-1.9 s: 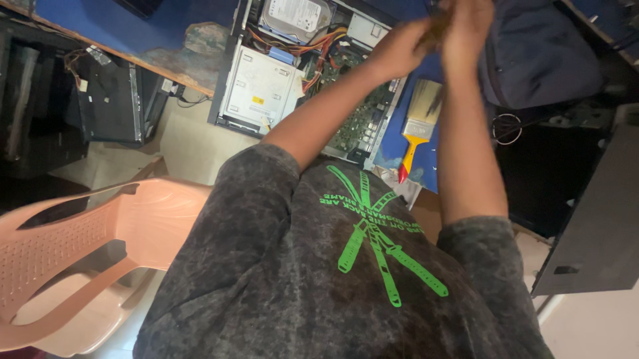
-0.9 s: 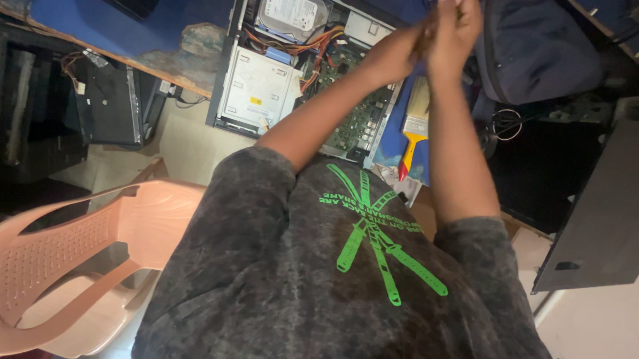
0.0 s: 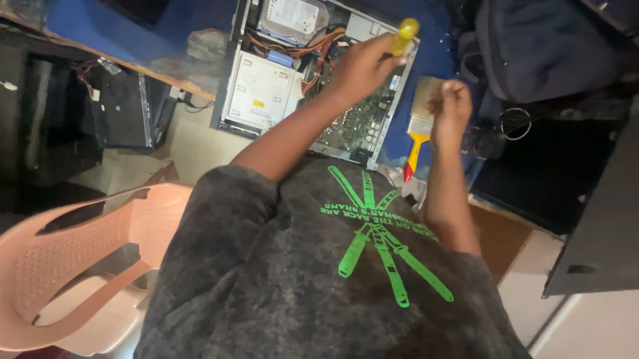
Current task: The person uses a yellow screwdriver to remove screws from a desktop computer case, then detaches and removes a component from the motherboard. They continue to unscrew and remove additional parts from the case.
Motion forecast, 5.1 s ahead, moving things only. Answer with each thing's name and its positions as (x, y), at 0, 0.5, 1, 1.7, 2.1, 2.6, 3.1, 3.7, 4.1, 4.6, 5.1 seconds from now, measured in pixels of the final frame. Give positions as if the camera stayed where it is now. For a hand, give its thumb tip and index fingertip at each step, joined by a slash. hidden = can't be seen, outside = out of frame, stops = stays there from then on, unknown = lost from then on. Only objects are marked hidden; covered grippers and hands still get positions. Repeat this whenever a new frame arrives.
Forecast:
yellow screwdriver: (401, 42) (330, 94) (341, 118) (312, 115) (290, 120) (333, 159) (354, 185) (381, 169) (388, 163) (376, 159) (368, 160)
small silver screw: hidden (396, 133) (394, 152) (448, 169) (444, 170) (444, 170) (444, 170) (444, 170) (444, 170) hidden hidden
left hand: (405, 59)/(400, 42) (350, 112)/(346, 98) (355, 128)/(352, 118) (327, 120)/(322, 112) (304, 124)/(299, 117) (339, 155)/(343, 148) (345, 171)/(355, 160) (309, 114)/(313, 111) (285, 82)/(295, 82) (295, 91)/(305, 82) (332, 74)/(340, 71)
right hand: (448, 84)/(445, 86) (389, 123)/(370, 124) (388, 151)/(383, 147) (432, 164)/(433, 165) (437, 168)/(437, 168) (370, 179)/(387, 152) (341, 182)/(353, 171) (375, 172)/(386, 164) (383, 166)/(396, 158) (373, 164)/(385, 156) (364, 165)/(375, 157)

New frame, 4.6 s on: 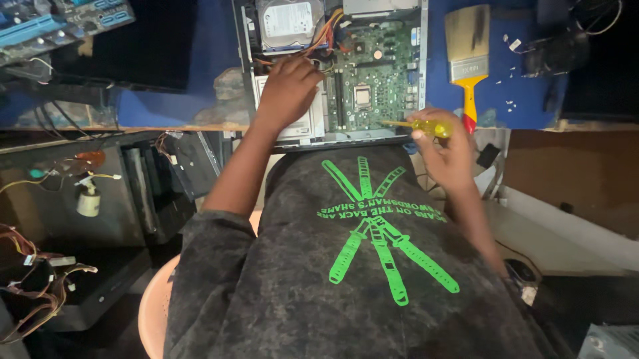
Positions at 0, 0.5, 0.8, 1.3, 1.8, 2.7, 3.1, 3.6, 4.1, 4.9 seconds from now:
yellow screwdriver: (419, 126) (410, 130) (414, 132) (417, 124) (413, 85) (390, 71) (387, 72) (374, 51) (374, 42) (374, 25)
left hand: (315, 89)/(322, 76) (348, 56)/(355, 49) (339, 50)/(347, 46) (329, 64)/(338, 64) (323, 97)/(328, 80) (327, 96)/(330, 74) (327, 94)/(330, 74) (364, 69)/(362, 55) (371, 62)/(378, 50) (357, 57)/(367, 36)
right hand: (417, 132)/(428, 119) (409, 136)/(417, 123) (415, 140)/(425, 127) (417, 131)/(427, 117) (416, 90)/(428, 75) (398, 73)/(408, 60) (392, 75)/(400, 61) (360, 64)/(356, 52) (372, 17)/(375, 31) outside/(376, 18)

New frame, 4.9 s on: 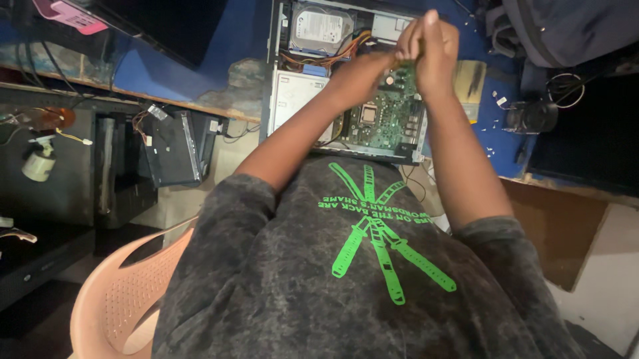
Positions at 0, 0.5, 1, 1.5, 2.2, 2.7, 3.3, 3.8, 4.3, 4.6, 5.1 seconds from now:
yellow screwdriver: (409, 52) (394, 60) (397, 57) (398, 51) (365, 61) (345, 74) (340, 129) (343, 133) (326, 135) (311, 136) (296, 128)
small silver screw: hidden hidden hidden hidden hidden hidden (405, 137) (433, 150) (487, 159) (483, 153) (483, 154)
left hand: (381, 77)/(395, 61) (380, 79)/(390, 60) (380, 73)/(388, 55) (379, 69)/(382, 56) (363, 77)/(365, 63) (360, 80)/(358, 69) (377, 135)/(374, 126) (378, 144)/(374, 133) (362, 141)/(358, 133) (349, 139)/(343, 132) (333, 128)/(328, 122)
right hand: (435, 16)/(417, 45) (392, 32)/(396, 45) (374, 45)/(400, 37) (382, 39)/(397, 29) (354, 46)/(363, 56) (399, 94)/(395, 96) (412, 121)/(387, 126) (424, 152)/(421, 148) (477, 153)/(478, 158) (473, 150)/(481, 152) (484, 157)/(489, 159)

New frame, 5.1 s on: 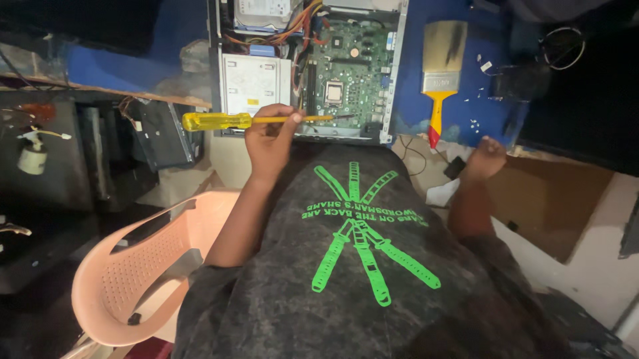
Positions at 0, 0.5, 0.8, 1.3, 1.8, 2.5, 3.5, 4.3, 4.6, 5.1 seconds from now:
yellow screwdriver: (256, 121) (253, 99) (245, 102) (255, 103) (253, 97) (272, 111) (252, 87) (319, 132) (322, 17) outside
bundle of multicoloured power cables: (298, 29) (298, 29) (298, 29) (298, 29) (298, 29) (288, 36) (284, 33) (246, 48) stops
left hand: (296, 117)/(290, 111) (290, 99)/(284, 91) (280, 102)/(273, 93) (285, 104)/(284, 97) (281, 90)/(282, 85) (285, 92)/(292, 79) (277, 81)/(279, 75) (322, 124)/(334, 113) (334, 45)/(337, 25) (333, 15)/(333, 3)
right hand: (482, 129)/(487, 131) (431, 126)/(427, 126) (416, 109)/(420, 104) (410, 108)/(413, 104) (403, 108)/(406, 106) (393, 110)/(397, 107) (392, 106)/(396, 104) (386, 96)/(397, 90) (340, 74)/(358, 22) (328, 6)/outside

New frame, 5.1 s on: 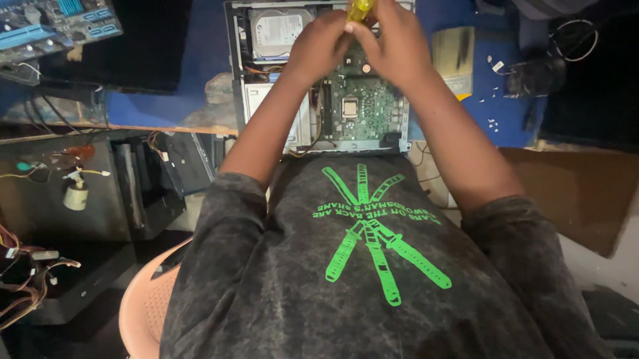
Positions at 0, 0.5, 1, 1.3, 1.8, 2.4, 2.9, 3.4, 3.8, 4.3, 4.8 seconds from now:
yellow screwdriver: (357, 14) (358, 19) (357, 21) (353, 25) (356, 11) (372, 7) (369, 5) (366, 6) (361, 7) (343, 14) (324, 43)
left hand: (351, 35)/(350, 24) (349, 40)/(350, 27) (351, 41)/(350, 30) (353, 41)/(355, 32) (357, 23)/(355, 13) (358, 32)/(364, 11) (360, 28)/(361, 5) (365, 31)/(368, 20) (353, 28)/(353, 15) (344, 42)/(346, 14) (341, 50)/(339, 40)
right hand: (350, 28)/(363, 7) (350, 30)/(356, 10) (349, 34)/(356, 6) outside/(353, 6) outside (353, 1)/outside (348, 7)/outside outside outside outside (415, 88)/(409, 88)

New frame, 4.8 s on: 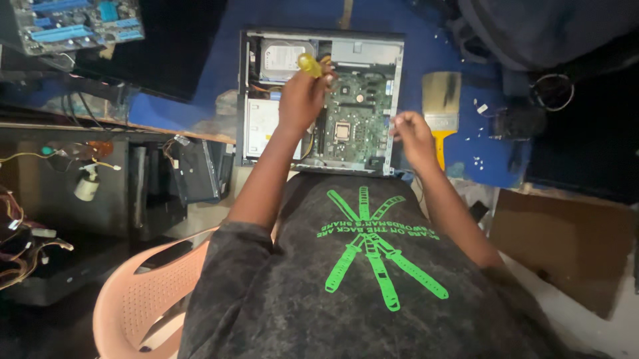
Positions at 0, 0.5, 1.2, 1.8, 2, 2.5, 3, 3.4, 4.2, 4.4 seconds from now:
yellow screwdriver: (315, 70) (310, 150) (317, 163) (307, 165) (300, 168) (240, 146) (266, 105) (282, 117) stops
small silver screw: hidden (384, 147) (446, 163) (467, 172) (471, 170) (471, 171) (471, 171) (471, 171) hidden hidden
left hand: (328, 77)/(327, 69) (341, 151)/(341, 145) (346, 166)/(344, 160) (334, 166)/(333, 161) (326, 167)/(323, 162) (269, 143)/(267, 136) (262, 129)/(266, 119) (281, 143)/(282, 134) stops
right hand: (399, 120)/(396, 120) (396, 140)/(381, 142) (441, 163)/(441, 162) (465, 170)/(472, 172) (474, 171)/(475, 170) (425, 143)/(429, 140) (415, 142)/(419, 139) (412, 144)/(420, 141) (397, 123)/(399, 110) (400, 122)/(403, 118)

